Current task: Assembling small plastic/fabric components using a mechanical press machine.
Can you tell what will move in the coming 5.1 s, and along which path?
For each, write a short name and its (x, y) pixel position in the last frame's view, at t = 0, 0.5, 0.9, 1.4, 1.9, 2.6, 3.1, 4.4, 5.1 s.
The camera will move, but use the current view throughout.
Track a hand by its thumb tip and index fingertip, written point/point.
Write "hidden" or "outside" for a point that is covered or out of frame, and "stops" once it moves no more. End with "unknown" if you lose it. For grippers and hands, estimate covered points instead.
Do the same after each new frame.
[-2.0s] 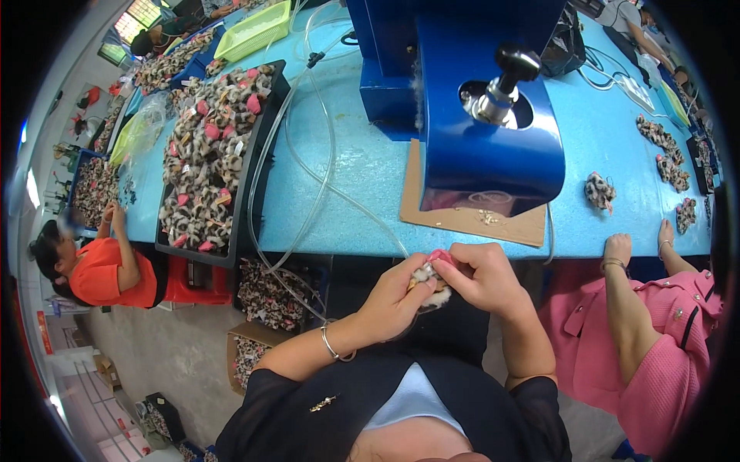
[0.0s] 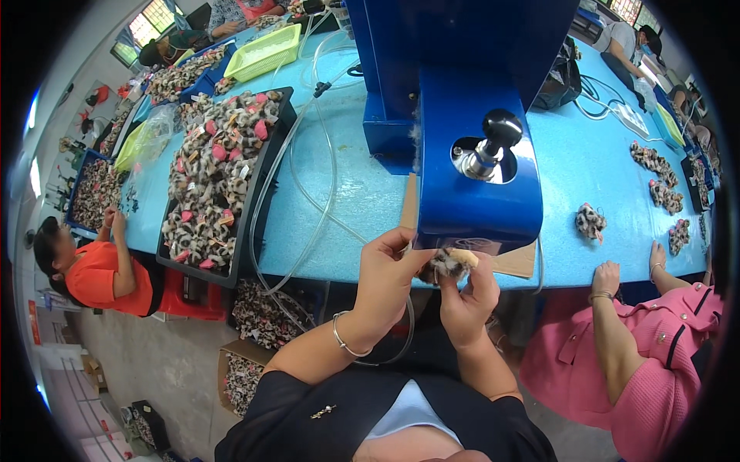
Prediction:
spotted plush toy with pink clip: (445, 264) (446, 265) (447, 264) (456, 267) (452, 264) (435, 259) (523, 240) (583, 244) (583, 244)
spotted plush toy with pink clip: hidden hidden hidden hidden hidden hidden hidden (237, 202) (369, 311)
left hand: (435, 249)/(431, 241) (432, 246)/(428, 242) (434, 246)/(431, 240) (448, 244)/(447, 234) (448, 229)/(446, 227) (423, 226)/(426, 224) (389, 279)/(396, 260) (238, 196)/(234, 192) (375, 329)/(352, 308)
right hand: (444, 267)/(453, 252) (440, 270)/(452, 252) (440, 269)/(453, 251) (453, 267)/(464, 251) (452, 260)/(462, 245) (437, 261)/(448, 246) (527, 253)/(533, 239) (463, 283)/(465, 271) (453, 292)/(440, 307)

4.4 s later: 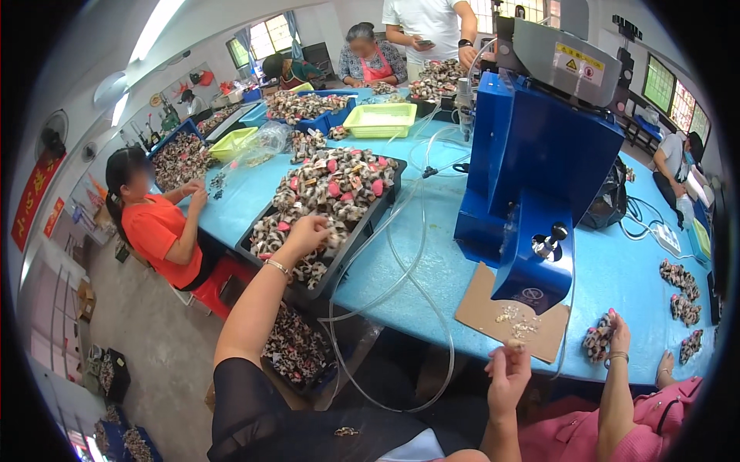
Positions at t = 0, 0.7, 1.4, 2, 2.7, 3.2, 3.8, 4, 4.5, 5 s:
spotted plush toy with pink clip: (328, 237) (433, 347) (502, 392) (449, 405) (475, 342) (493, 338) (488, 333) (488, 332) (488, 331) (495, 333)
left hand: (331, 232)/(328, 227) (432, 363)/(424, 340) (505, 414)/(535, 370) (458, 409)/(458, 414) (478, 335)/(486, 327) (490, 320)/(492, 323) (488, 316)/(492, 310) (487, 315)/(492, 307) (489, 314)/(493, 306) (499, 313)/(502, 311)
right hand: (500, 352)/(505, 343) (497, 348)/(485, 359) (507, 394)/(515, 400) (468, 395)/(484, 407) (505, 349)/(517, 330) (491, 339)/(503, 329) (493, 333)/(504, 320) (492, 332)/(502, 318) (494, 331)/(505, 318) (500, 335)/(511, 321)

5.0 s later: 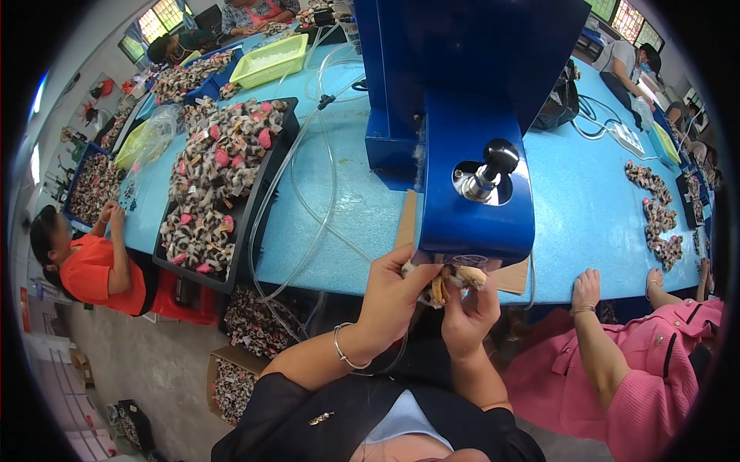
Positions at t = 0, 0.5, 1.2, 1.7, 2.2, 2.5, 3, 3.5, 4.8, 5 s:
spotted plush toy with pink clip: (441, 284) (444, 281) (429, 279) (542, 258) (571, 248) stops
spotted plush toy with pink clip: hidden hidden hidden hidden (224, 223) (219, 221) (345, 324) (392, 357) (397, 311) (400, 318)
left hand: (439, 262)/(443, 257) (442, 252)/(446, 250) (422, 251)/(433, 248) (357, 267)/(355, 241) (225, 228)/(225, 213) (223, 219)/(217, 203) (361, 324)/(357, 276) (400, 361)/(402, 354) (387, 308)/(388, 290) (389, 311)/(391, 293)
right hand: (450, 281)/(459, 264) (453, 278)/(465, 259) (436, 278)/(447, 263) (543, 258)/(549, 241) (579, 251)/(593, 238) (452, 312)/(454, 307) (366, 323)/(370, 313) (407, 345)/(413, 347) (399, 337)/(415, 310) (406, 340)/(421, 313)

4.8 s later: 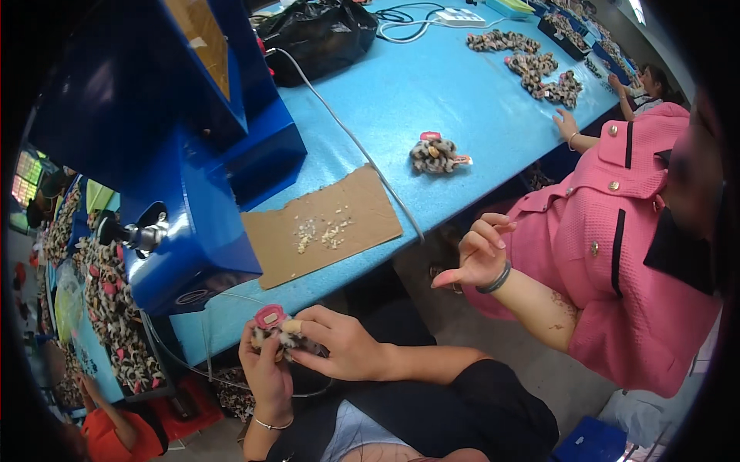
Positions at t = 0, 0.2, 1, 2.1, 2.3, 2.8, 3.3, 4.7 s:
spotted plush toy with pink clip: (281, 333) (285, 338) (286, 340) (285, 337) (288, 331) (276, 313) (258, 304) (258, 298)
left hand: (276, 333)/(267, 317) (278, 335)/(270, 319) (282, 336)/(272, 320) (279, 336)/(268, 322) (282, 330)/(272, 318) (277, 300)/(279, 291) (267, 278)/(263, 284) (270, 277)/(263, 277)
right hand: (296, 354)/(288, 324) (303, 355)/(293, 325) (306, 359)/(298, 328) (305, 358)/(296, 326) (302, 352)/(298, 322) (302, 317)/(302, 297) (292, 290)/(290, 271) (293, 288)/(290, 268)

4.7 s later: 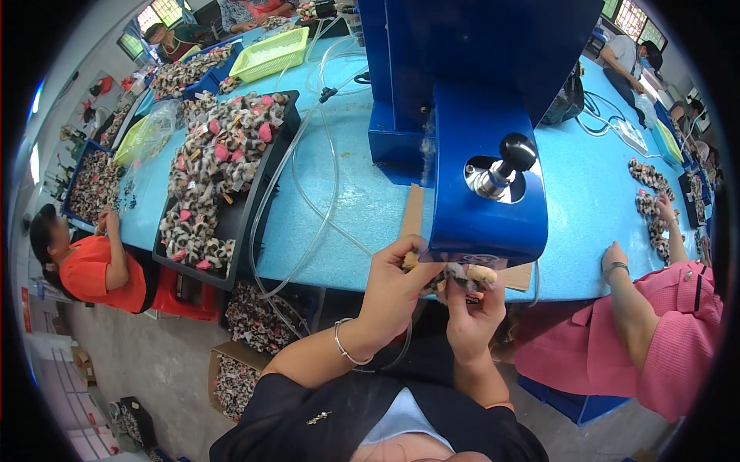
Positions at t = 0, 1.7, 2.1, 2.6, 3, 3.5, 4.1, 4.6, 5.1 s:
spotted plush toy with pink clip: (449, 277) (450, 280) (608, 220) stops
spotted plush toy with pink clip: hidden hidden hidden (184, 224) (177, 222) (346, 304) (407, 351) (412, 343) (416, 339)
left hand: (443, 261)/(438, 257) (440, 266)/(439, 256) (242, 249)/(240, 235) (211, 230)/(201, 225) (180, 216)/(183, 211) (328, 278)/(359, 276) (423, 353)/(427, 326) (414, 336)/(423, 333) (416, 335)/(422, 331)
right hand: (450, 281)/(465, 265) (449, 284)/(465, 266) (609, 212)/(619, 204) (618, 223)/(632, 220) (473, 307)/(477, 298) (384, 304)/(381, 289) (419, 333)/(420, 333) (425, 323)/(427, 323) (422, 323)/(428, 321)

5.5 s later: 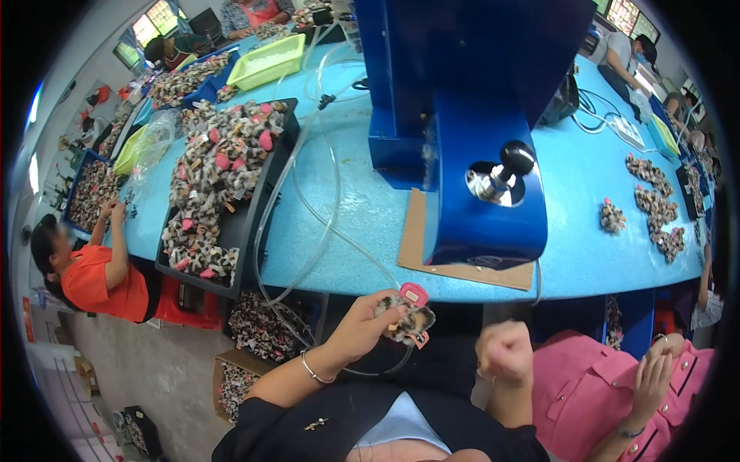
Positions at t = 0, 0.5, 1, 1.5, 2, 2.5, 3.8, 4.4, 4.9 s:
spotted plush toy with pink clip: (406, 316) (431, 288) (446, 282) (446, 279) (445, 278) (454, 282) (443, 274) (525, 247) (625, 262)
left hand: (408, 311)/(417, 308) (428, 281)/(433, 278) (438, 265)/(439, 262) (435, 262)/(437, 250) (436, 261)/(436, 248) (445, 263)/(447, 249) (432, 245)/(438, 238) (403, 289)/(405, 264) (185, 219)/(179, 211)
right hand: (470, 341)/(468, 345) (425, 308)/(441, 289) (447, 290)/(460, 273) (446, 283)/(460, 268) (449, 283)/(462, 265) (454, 284)/(467, 267) (445, 278)/(461, 264) (531, 259)/(542, 246) (640, 259)/(650, 255)

